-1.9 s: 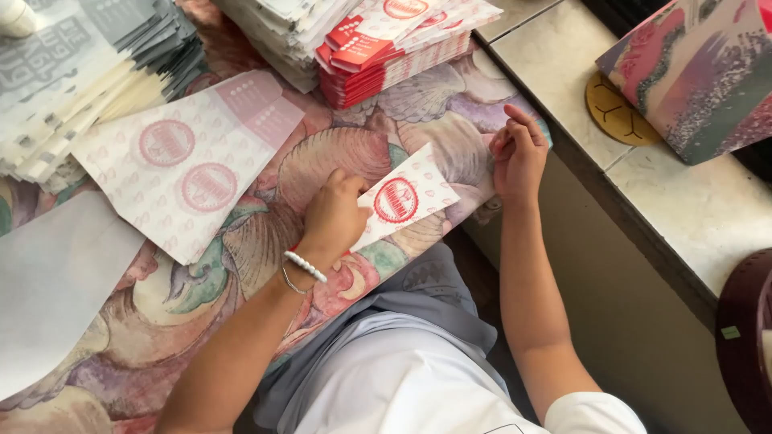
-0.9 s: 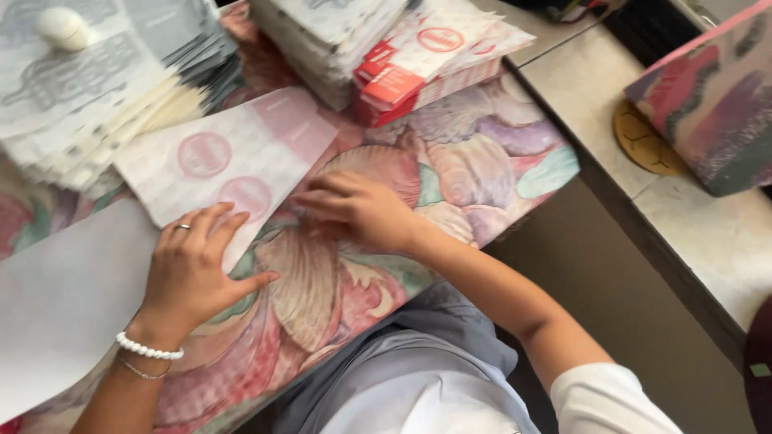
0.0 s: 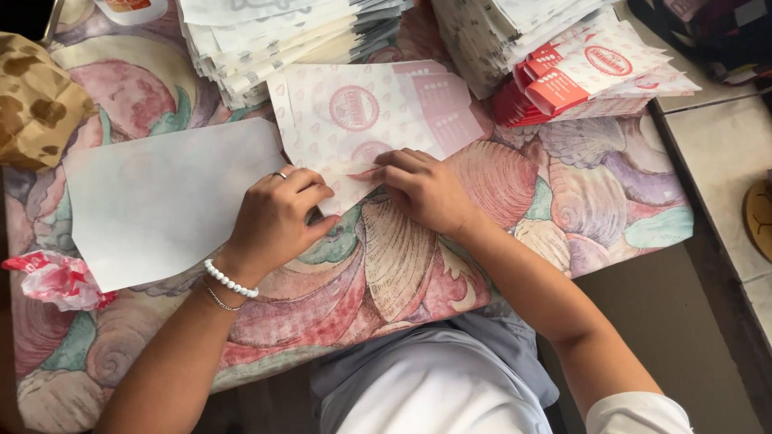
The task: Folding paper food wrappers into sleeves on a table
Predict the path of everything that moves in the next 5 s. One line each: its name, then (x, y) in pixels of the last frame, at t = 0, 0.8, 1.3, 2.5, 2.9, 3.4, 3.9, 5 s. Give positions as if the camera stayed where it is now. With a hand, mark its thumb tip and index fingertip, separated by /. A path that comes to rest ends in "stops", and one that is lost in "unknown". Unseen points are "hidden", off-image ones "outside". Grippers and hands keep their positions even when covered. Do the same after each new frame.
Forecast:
red and white printed paper wrapper: (368, 130) (376, 132) (378, 130) (378, 127) (372, 126) (363, 92) (467, 165) (517, 176)
left hand: (333, 217)/(328, 197) (332, 198)/(313, 194) (332, 195)/(321, 184) (335, 198)/(336, 192) (334, 193)/(330, 177) (335, 195)/(338, 170) (340, 170)/(363, 155) (458, 167)/(455, 158)
right hand: (383, 176)/(376, 183) (348, 208)/(340, 190) (350, 170)/(351, 166) (361, 166)/(359, 159) (346, 198)/(344, 185) (381, 85)/(403, 21) (448, 321)/(418, 250) (571, 210)/(631, 177)

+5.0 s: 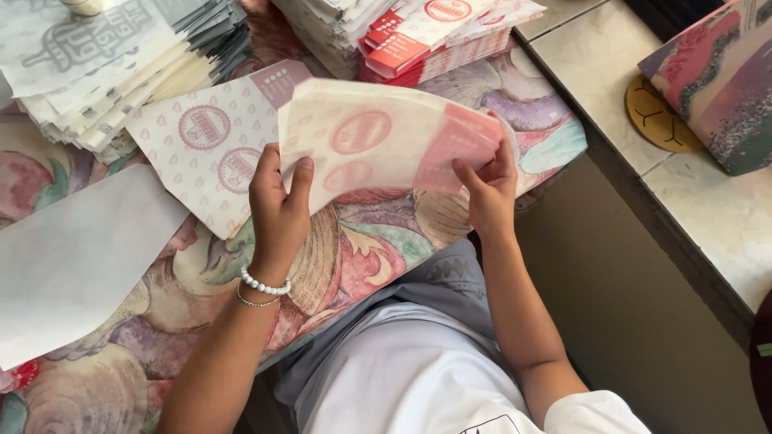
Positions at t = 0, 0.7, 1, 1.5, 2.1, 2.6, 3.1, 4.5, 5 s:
red and white printed paper wrapper: (384, 145) (386, 167) (381, 143) (381, 173) (378, 174) (383, 161) (382, 156) (387, 239) (387, 241)
left hand: (306, 154)/(304, 147) (302, 161)/(300, 161) (298, 168)/(299, 163) (304, 177)/(310, 175) (300, 179)/(308, 181) (304, 172)/(315, 174) (306, 172)/(312, 176) (325, 190)/(325, 183) (320, 193)/(324, 188)
right hand: (455, 160)/(495, 113) (454, 160)/(488, 114) (459, 164)/(497, 122) (445, 174)/(487, 119) (448, 177)/(466, 160) (456, 174)/(469, 161) (463, 169)/(491, 130) (367, 179)/(366, 180) (369, 182)/(372, 183)

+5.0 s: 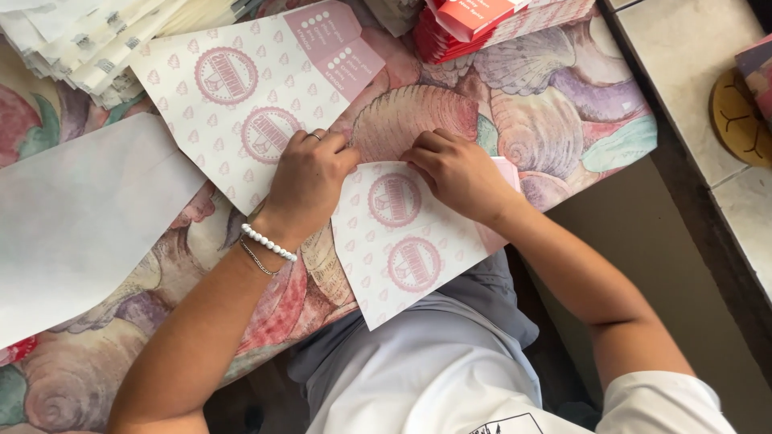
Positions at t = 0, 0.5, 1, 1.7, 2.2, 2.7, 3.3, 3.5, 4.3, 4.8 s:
left hand: (347, 166)/(352, 161) (339, 161)/(344, 172) (338, 168)/(342, 179) (333, 171)/(332, 183) (352, 192)/(365, 170) (351, 194)/(362, 167) (355, 196)/(387, 166) (356, 197)/(390, 173) (363, 197)/(405, 172) (405, 193)/(428, 162)
right hand: (409, 162)/(411, 163) (424, 166)/(406, 165) (417, 174)/(397, 173) (419, 168)/(377, 172) (417, 175)/(379, 175) (474, 157)/(454, 163) (480, 175)/(451, 172) (486, 174)/(450, 173) (485, 173)/(438, 172) (488, 167)/(460, 175)

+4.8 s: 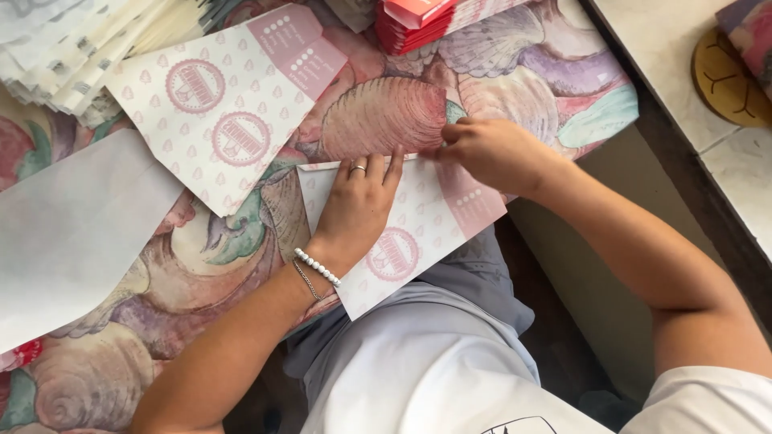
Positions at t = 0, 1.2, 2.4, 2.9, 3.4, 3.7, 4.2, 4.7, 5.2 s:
red and white printed paper wrapper: (398, 218) (402, 219) (393, 216) (393, 215) (393, 213) (392, 214) (391, 214) (399, 208) (440, 142)
left hand: (379, 184)/(398, 151) (391, 192)/(428, 156) (359, 194)/(343, 160) (359, 199)/(347, 158) (369, 200)/(359, 158) (376, 190)/(361, 158) (405, 178)/(397, 150) (404, 163)/(398, 153) (385, 135)/(382, 137)
right hand: (461, 151)/(435, 162) (478, 174)/(459, 157) (444, 178)/(426, 156) (448, 175)/(425, 151) (449, 180)/(406, 151) (451, 177)/(408, 150) (442, 167)/(446, 168) (481, 155)/(481, 115) (486, 147)/(533, 59)

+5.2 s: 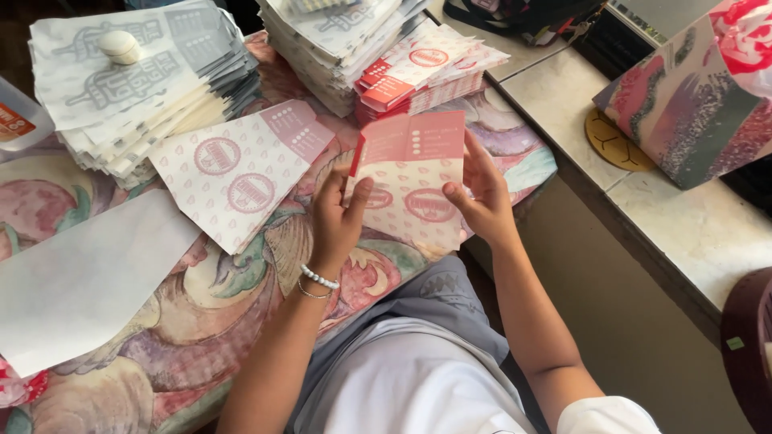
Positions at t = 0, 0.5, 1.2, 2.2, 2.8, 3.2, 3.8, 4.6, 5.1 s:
red and white printed paper wrapper: (408, 183) (409, 184) (405, 206) (410, 212) (415, 218) stops
left hand: (368, 178)/(365, 181) (359, 215)/(348, 191) (333, 217)/(335, 209) (350, 248)/(356, 242) (357, 265)/(361, 262) (358, 266)/(359, 262) (350, 263)/(356, 254) (353, 261)/(361, 249) (362, 264)/(362, 256)
right hand: (441, 185)/(465, 127) (427, 164)/(443, 167) (383, 190)/(376, 181) (384, 270)/(384, 265) (385, 260)/(383, 256) (383, 261)/(384, 258) (406, 251)/(406, 250) (421, 248)/(421, 246) (444, 238)/(442, 238)

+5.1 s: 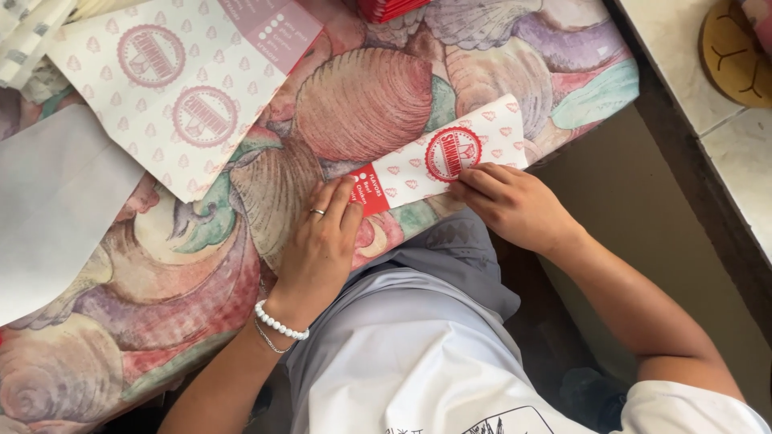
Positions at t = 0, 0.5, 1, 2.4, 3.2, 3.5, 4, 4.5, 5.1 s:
left hand: (354, 219)/(356, 207) (353, 218)/(356, 210) (356, 223)/(366, 204) (366, 221)/(374, 197) (384, 233)/(403, 199) (385, 214)/(401, 204) (387, 215)/(412, 197) (397, 226)/(426, 198) (397, 227)/(429, 193)
right hand: (463, 192)/(461, 190) (480, 186)/(479, 186) (417, 208)/(421, 208) (430, 147)/(441, 153) (492, 179)/(482, 179) (497, 181)/(487, 179) (490, 187)/(486, 183) (427, 164)/(409, 148) (491, 164)/(488, 158)

